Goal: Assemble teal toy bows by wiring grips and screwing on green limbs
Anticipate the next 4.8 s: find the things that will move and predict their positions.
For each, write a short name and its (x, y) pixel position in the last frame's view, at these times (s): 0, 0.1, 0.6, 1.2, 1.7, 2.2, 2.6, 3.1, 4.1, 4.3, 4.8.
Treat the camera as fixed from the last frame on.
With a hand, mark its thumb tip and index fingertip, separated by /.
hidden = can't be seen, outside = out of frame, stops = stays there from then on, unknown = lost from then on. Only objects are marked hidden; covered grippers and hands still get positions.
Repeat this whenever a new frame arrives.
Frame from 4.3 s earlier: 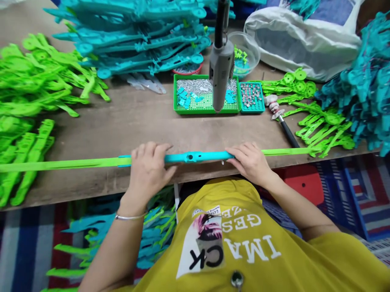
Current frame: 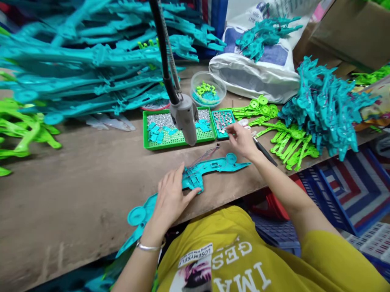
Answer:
teal bow grip half with wires: (193, 177) (192, 177) (192, 177) (192, 177) (194, 177) (196, 179) (196, 180) (194, 180) (194, 183) (195, 185) (192, 181)
left hand: (198, 186)/(184, 165) (199, 186)/(185, 165) (189, 186)/(183, 165) (188, 185)/(183, 165) (185, 187)/(184, 167) (188, 191)/(189, 172) (187, 191)/(189, 173) (185, 190)/(187, 174) (185, 193)/(186, 175) (186, 195)/(187, 176) (197, 180)/(192, 163)
right hand: (231, 136)/(226, 132) (226, 134)/(220, 131) (224, 131)/(218, 130) (226, 134)/(222, 134) (221, 142)/(218, 141) (214, 162)/(211, 161) (215, 161)/(210, 162) (228, 131)/(224, 132) (211, 168)/(208, 168) (211, 169)/(207, 166) (216, 152)/(213, 151)

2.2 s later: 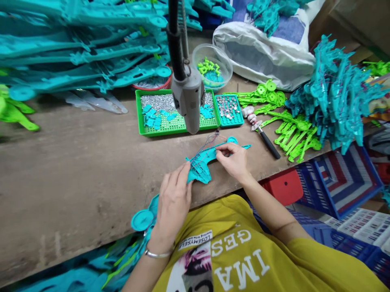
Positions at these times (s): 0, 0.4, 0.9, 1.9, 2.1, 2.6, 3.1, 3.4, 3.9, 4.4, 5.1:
teal bow grip half with wires: (199, 168) (199, 169) (197, 169) (197, 172) (198, 174) (196, 171) (194, 173) (193, 172) (187, 182) (186, 186) (199, 172)
left hand: (191, 180)/(192, 162) (190, 180)/(192, 163) (188, 180)/(190, 163) (188, 182)/(189, 164) (188, 184)/(189, 165) (201, 170)/(196, 152) (220, 156)/(222, 157) (220, 159)/(224, 158) (85, 235)/(83, 220) (143, 220)/(126, 196) (163, 203)/(165, 190)
right hand: (218, 151)/(215, 150) (219, 150)/(213, 151) (233, 119)/(228, 119) (214, 157)/(210, 157) (214, 159)/(210, 155) (221, 141)/(218, 140) (224, 159)/(226, 153) (222, 165)/(227, 157) (196, 182)/(191, 182) (167, 192)/(165, 192) (319, 111)/(315, 121)

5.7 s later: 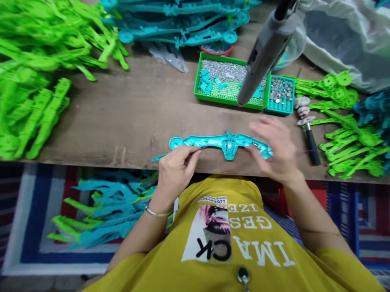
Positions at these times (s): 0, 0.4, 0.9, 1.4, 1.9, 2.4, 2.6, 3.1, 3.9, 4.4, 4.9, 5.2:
left hand: (199, 153)/(200, 152) (206, 155)/(209, 141) (231, 157)/(233, 158) (229, 163)/(228, 163) (223, 150)/(225, 150) (224, 155)/(218, 134) (220, 154)/(216, 144) (219, 153)/(211, 149) (230, 144)/(226, 148) (227, 144)/(228, 149) (221, 146)/(219, 145) (223, 149)/(219, 146)
right hand: (252, 148)/(251, 127) (231, 139)/(224, 128) (233, 172)/(231, 135) (231, 163)/(221, 150) (242, 147)/(231, 144) (254, 143)/(252, 145) (252, 142)/(252, 145) (246, 144)/(244, 146) (248, 150)/(246, 151) (241, 147)/(238, 149) (237, 148)/(235, 149) (236, 146)/(234, 148)

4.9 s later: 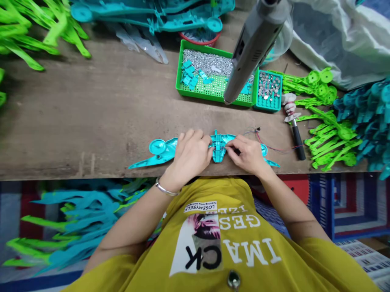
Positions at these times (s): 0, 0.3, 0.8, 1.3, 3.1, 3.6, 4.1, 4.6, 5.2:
teal bow grip half with wires: (218, 146) (218, 146) (217, 147) (217, 147) (219, 150) (222, 151) (226, 149) (227, 147) (232, 149)
left hand: (210, 147)/(208, 145) (212, 149)/(209, 146) (209, 147)/(207, 147) (197, 148)/(199, 146) unknown
right hand: (227, 147)/(226, 148) (226, 146)/(225, 148) (230, 147)/(223, 146) (232, 145)/(225, 140) (228, 149)/(229, 150) (241, 145)/(236, 134) (255, 140)/(243, 131) (251, 135)/(243, 132) (246, 142)/(239, 142)

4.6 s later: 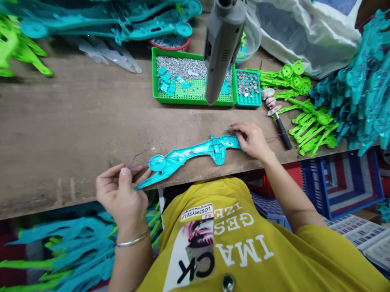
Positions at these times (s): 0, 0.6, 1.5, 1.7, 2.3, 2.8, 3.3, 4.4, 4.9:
teal bow grip half with wires: (216, 148) (221, 149) (217, 142) (217, 142) (220, 141) (231, 139) (231, 139) (229, 144) (229, 144)
green plastic bow limb: hidden hidden outside outside (130, 161) (151, 156) (152, 148) (139, 153) (144, 153)
left hand: (135, 168)/(121, 169) (124, 170)/(113, 174) (5, 145)/outside outside (132, 164)/(146, 156) (144, 159)/(158, 152) (145, 147)/(162, 143) (164, 155)/(163, 154) (156, 157)/(148, 149)
right hand: (238, 133)/(229, 131) (234, 140)/(227, 141) (168, 132)/(172, 136) (180, 131)/(184, 135) (184, 130)/(186, 133) (193, 133)/(195, 136) (192, 138)/(196, 141) (165, 147)/(171, 149) (167, 148)/(171, 151)

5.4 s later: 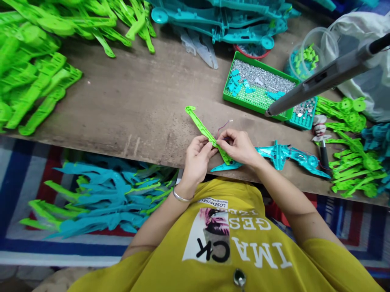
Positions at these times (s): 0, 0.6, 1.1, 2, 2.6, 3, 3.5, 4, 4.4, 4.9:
green plastic bow limb: (210, 137) (211, 140) (210, 139) (210, 141) (209, 141) (208, 139) (207, 141) (204, 141) stops
left hand: (216, 141)/(209, 138) (216, 141)/(210, 138) (221, 145)/(211, 137) (220, 147)/(210, 140) (220, 148)/(210, 139) (219, 147)/(210, 136) (212, 140)/(204, 129) stops
right hand: (218, 141)/(218, 144) (218, 142)/(218, 144) (219, 143)/(218, 145) (221, 146)/(215, 145) (217, 156)/(214, 145) (206, 138)/(202, 137) (208, 135)/(205, 136) (200, 129)/(197, 128) (205, 128)/(200, 128) (204, 128)/(196, 130)

